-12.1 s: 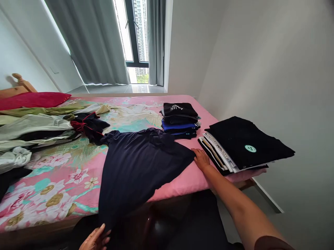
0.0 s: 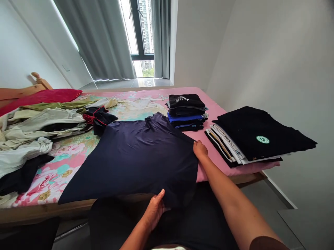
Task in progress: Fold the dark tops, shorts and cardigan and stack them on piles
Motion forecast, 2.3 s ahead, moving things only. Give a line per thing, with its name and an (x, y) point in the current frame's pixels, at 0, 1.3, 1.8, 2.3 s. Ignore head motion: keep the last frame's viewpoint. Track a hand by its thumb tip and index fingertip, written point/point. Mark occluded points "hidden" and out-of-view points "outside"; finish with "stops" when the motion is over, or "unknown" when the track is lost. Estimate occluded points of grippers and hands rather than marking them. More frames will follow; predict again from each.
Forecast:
navy blue T-shirt: (141, 160) (148, 160) (150, 163) (150, 162)
left hand: (165, 190)/(170, 192) (123, 201)/(125, 203) (64, 204)/(65, 209) (61, 202)/(61, 205)
right hand: (195, 142)/(197, 144) (194, 189)/(197, 187) (193, 204)/(192, 191) unknown

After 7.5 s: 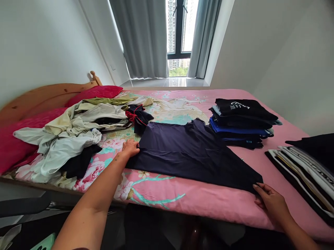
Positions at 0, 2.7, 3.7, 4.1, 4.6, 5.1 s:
navy blue T-shirt: (185, 154) (176, 158) (185, 160) (188, 161) (177, 161) (177, 162)

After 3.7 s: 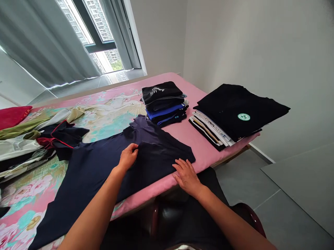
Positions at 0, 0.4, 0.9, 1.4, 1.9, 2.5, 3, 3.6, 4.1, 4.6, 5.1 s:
navy blue T-shirt: (112, 170) (116, 170) (110, 174) (111, 174) (110, 174) (113, 172) (113, 172) (112, 171) (120, 164) stops
left hand: (139, 150)/(140, 148) (146, 154)/(146, 151) (141, 159)/(145, 152) (141, 157)/(140, 149) (139, 156)/(133, 149) (154, 151)/(155, 143) (157, 152)/(153, 143) (157, 151)/(153, 143) (158, 149)/(157, 143) (164, 150)/(161, 142) (163, 150)/(160, 142)
right hand: (176, 175)/(172, 166) (168, 147)/(166, 146) (166, 147)/(166, 145) (158, 136)/(157, 136) (157, 141)/(158, 141) (160, 137)/(160, 139) (158, 136)/(158, 136) (184, 154)/(185, 152) (188, 157)/(187, 157) (187, 143)/(184, 142) (170, 128)/(169, 128)

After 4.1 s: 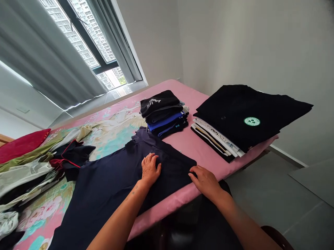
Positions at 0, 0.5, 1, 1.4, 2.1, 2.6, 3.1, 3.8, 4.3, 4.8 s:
navy blue T-shirt: (119, 186) (120, 189) (122, 185) (119, 185) (115, 192) (114, 193) (117, 185) (117, 190) (127, 187) (127, 192)
left hand: (160, 164)/(158, 157) (166, 165)/(162, 156) (165, 165)/(162, 156) (166, 165)/(162, 155) (166, 162)/(162, 154) (160, 159)/(166, 151) (156, 152)/(158, 150) (154, 149)/(153, 147) (152, 209)/(155, 196) (104, 235)/(103, 220)
right hand: (192, 173)/(191, 172) (189, 157)/(186, 155) (171, 139)/(171, 138) (174, 138)/(177, 141) (201, 162)/(202, 163) (199, 178)/(196, 169) (197, 176)/(194, 171) (197, 171)/(196, 169) (170, 183)/(167, 176) (147, 202)/(143, 201)

